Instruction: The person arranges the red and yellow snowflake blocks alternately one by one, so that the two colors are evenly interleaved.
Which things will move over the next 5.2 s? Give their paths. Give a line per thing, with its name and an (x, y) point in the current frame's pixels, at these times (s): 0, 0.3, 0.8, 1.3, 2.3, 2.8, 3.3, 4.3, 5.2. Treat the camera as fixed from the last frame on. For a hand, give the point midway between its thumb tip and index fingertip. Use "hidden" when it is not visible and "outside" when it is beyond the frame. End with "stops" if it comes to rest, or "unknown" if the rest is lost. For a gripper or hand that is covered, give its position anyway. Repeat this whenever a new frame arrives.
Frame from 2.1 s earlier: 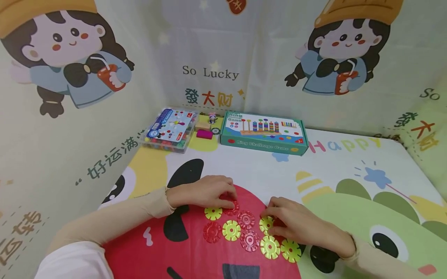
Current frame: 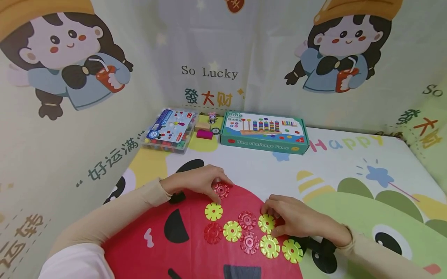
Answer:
red snowflake block: (221, 190) (220, 191) (221, 191) (208, 157) (209, 158) (209, 158) (209, 159) (214, 158) (214, 158)
yellow snowflake block: (266, 223) (266, 223) (266, 224) (267, 224) (268, 219) (233, 166) (223, 159) stops
left hand: (227, 196) (222, 196) (222, 194) (209, 159) (210, 160) (210, 160) (211, 160) (224, 163) (225, 163)
right hand: (265, 229) (266, 229) (265, 229) (265, 228) (262, 226) (230, 170) (220, 162) (209, 220) (211, 235)

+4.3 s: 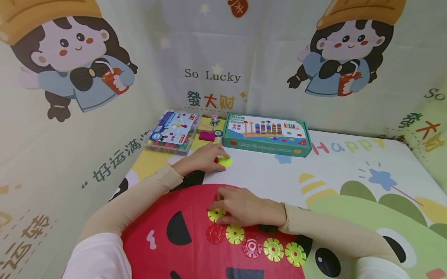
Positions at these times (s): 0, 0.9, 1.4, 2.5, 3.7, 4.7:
red snowflake block: (216, 234) (217, 231) (218, 231) (238, 163) stops
yellow snowflake block: (217, 214) (217, 214) (217, 214) (217, 214) (221, 210) (254, 165)
left hand: (227, 165) (227, 164) (227, 164) (227, 164) (241, 167) (242, 167)
right hand: (212, 221) (214, 236) (215, 239) (237, 167) (217, 217) (251, 169)

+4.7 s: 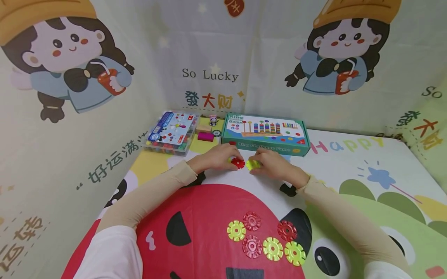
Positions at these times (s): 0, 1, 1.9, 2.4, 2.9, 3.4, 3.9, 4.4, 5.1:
red snowflake block: (251, 222) hidden (257, 218) (263, 216) (268, 166) stops
yellow snowflake block: (236, 230) (236, 230) (236, 230) (236, 230) (236, 230) (236, 230) (243, 216) (244, 220) (284, 167)
left hand: (240, 167) (254, 169) (254, 168) (254, 168) (253, 168) (259, 167) (271, 171) stops
right hand: (250, 168) (239, 225) (252, 225) (256, 222) (266, 169) (250, 194) (237, 228) (239, 228) (281, 173)

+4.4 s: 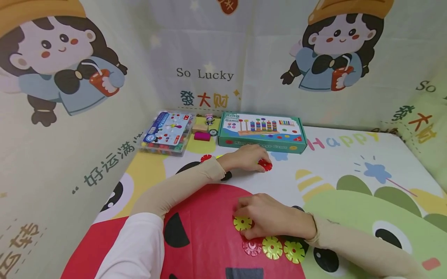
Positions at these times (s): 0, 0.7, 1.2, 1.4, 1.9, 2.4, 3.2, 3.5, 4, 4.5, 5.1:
yellow snowflake block: (242, 222) (281, 166) stops
red snowflake block: (252, 246) (252, 246) (252, 246) (252, 246) (251, 247) (256, 247) (294, 169) stops
left hand: (269, 169) (269, 168) (272, 168) (280, 168) (287, 173) (286, 172) (286, 172) (291, 172) (299, 176) stops
right hand: (237, 229) (279, 171) (271, 188) (254, 240) (248, 255) (257, 252) (293, 173) (278, 210) (275, 235) (272, 250) (271, 248)

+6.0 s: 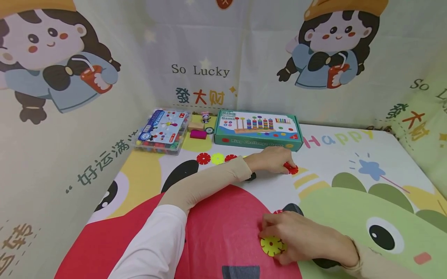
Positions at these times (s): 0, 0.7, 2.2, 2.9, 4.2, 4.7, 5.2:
yellow snowflake block: (272, 245) (308, 169) (309, 169) (309, 169) (309, 169) (309, 169) hidden
red snowflake block: (279, 213) (279, 213) (280, 221) (279, 219) (321, 169) stops
left hand: (295, 172) (294, 172) (311, 173) (311, 173) (311, 173) (322, 174) (327, 176)
right hand: (269, 252) (307, 172) (272, 227) (274, 230) (320, 171) (290, 232) (284, 254)

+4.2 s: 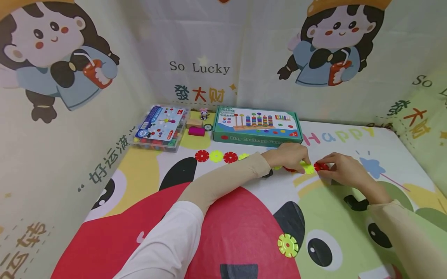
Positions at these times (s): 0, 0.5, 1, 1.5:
left hand: (311, 171) (322, 172) (327, 174) (327, 173)
right hand: (320, 170) (289, 231) (283, 254) (284, 258)

